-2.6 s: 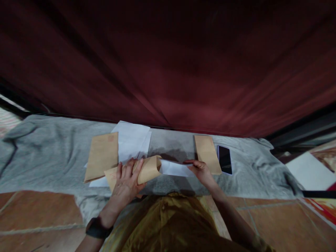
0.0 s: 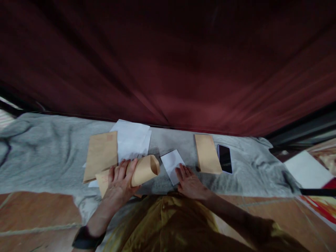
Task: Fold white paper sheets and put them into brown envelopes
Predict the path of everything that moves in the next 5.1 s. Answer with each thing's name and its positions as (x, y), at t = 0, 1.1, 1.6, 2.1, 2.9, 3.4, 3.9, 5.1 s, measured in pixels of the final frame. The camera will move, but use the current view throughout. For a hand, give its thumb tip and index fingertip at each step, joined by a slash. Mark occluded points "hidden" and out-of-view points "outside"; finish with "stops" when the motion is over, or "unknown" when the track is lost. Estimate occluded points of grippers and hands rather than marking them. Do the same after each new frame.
brown envelope: (129, 175) (132, 173) (137, 173) (137, 172) (155, 166) (160, 167) (157, 169) (163, 160)
folded white paper sheet: (174, 167) (187, 165) (179, 166) (177, 170) (185, 172) (184, 169) (183, 166) hidden
left hand: (136, 180)/(136, 160) (140, 184)/(151, 161) (145, 180)/(145, 158) (143, 180)/(148, 159) (160, 173)/(175, 159) (165, 172)/(184, 162) (161, 178)/(169, 158) (161, 171)/(171, 153)
right hand: (180, 184)/(176, 169) (192, 171)/(192, 170) (188, 167)/(186, 166) (182, 169)/(188, 175) (184, 171)/(181, 170) unknown

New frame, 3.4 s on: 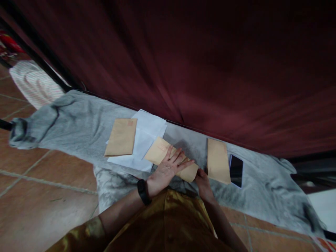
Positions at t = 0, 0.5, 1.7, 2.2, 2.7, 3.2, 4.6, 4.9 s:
brown envelope: (171, 160) (167, 161) (174, 154) (176, 151) (178, 147) (182, 152) stops
folded white paper sheet: (192, 168) (192, 165) hidden (191, 161) hidden hidden hidden hidden
left hand: (175, 166)/(195, 161) (169, 171)/(181, 154) (171, 164)/(183, 150) (179, 168)/(177, 166) (179, 169)/(175, 164) (174, 167)/(170, 157) (167, 166)/(170, 157) (170, 169)/(174, 161)

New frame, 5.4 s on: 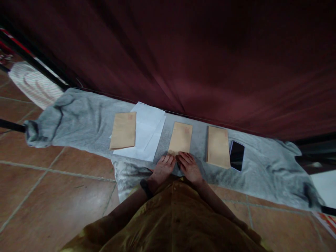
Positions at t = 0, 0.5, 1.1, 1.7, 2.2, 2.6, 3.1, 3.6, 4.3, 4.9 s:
left hand: (172, 164)/(177, 160) (177, 164)/(178, 161) (177, 164)/(178, 159) (177, 176)/(180, 164) (173, 173)/(176, 163) (174, 173)/(177, 159) (175, 171)/(174, 158) (175, 168)/(176, 160) stops
right hand: (181, 164)/(176, 157) (184, 164)/(178, 160) (185, 162)/(181, 160) (183, 160)/(182, 159) (172, 172)/(171, 159) (174, 171)/(175, 158) (182, 171)/(183, 159) (177, 164)/(178, 153) (179, 138)/(179, 131) (173, 139)/(173, 132)

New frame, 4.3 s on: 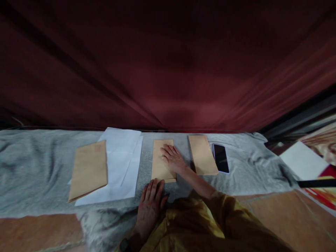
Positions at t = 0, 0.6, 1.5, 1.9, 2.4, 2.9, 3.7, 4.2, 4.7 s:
brown envelope: (164, 160) (164, 161) (163, 160) (164, 161) (164, 161) (166, 157) (166, 152) stops
left hand: (165, 196)/(164, 183) (164, 196)/(163, 183) (160, 196)/(156, 182) (155, 189)/(154, 178) (159, 178)/(152, 169) unknown
right hand: (163, 158)/(161, 150) (155, 160)/(154, 152) (174, 196)/(172, 181) (174, 195)/(172, 181) (172, 188)/(169, 176) (174, 177)/(168, 172) (170, 181)/(168, 170) (176, 180)/(172, 170) (170, 182)/(167, 170)

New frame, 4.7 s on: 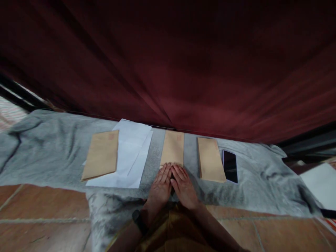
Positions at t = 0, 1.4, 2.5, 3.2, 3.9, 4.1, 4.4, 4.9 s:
brown envelope: (173, 149) (173, 150) (181, 143) (176, 153) stops
right hand: (175, 180)/(173, 168) (180, 181)/(180, 169) (187, 165)/(183, 161) (188, 170)/(187, 172) (176, 186)/(173, 174) (177, 186)/(174, 174) (179, 186)/(176, 173) (185, 187)/(183, 173)

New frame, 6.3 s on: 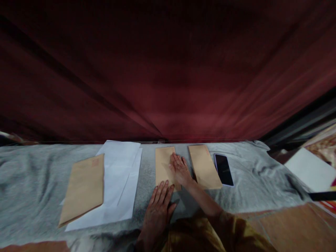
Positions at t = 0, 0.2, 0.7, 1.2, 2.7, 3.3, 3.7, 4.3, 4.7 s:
left hand: (173, 203)/(174, 188) (173, 203)/(174, 188) (174, 204)/(173, 188) (169, 210)/(162, 190) (178, 212)/(179, 192) (163, 195)/(161, 187) (164, 196)/(162, 194) (176, 201)/(177, 204) (162, 199)/(160, 192)
right hand: (171, 165)/(170, 156) (170, 158)/(171, 150) (172, 188)/(171, 174) (181, 204)/(177, 188) (181, 192)/(178, 188) (180, 191)/(181, 193) (181, 191)/(180, 191) (174, 197)/(170, 197) (176, 188)/(177, 186)

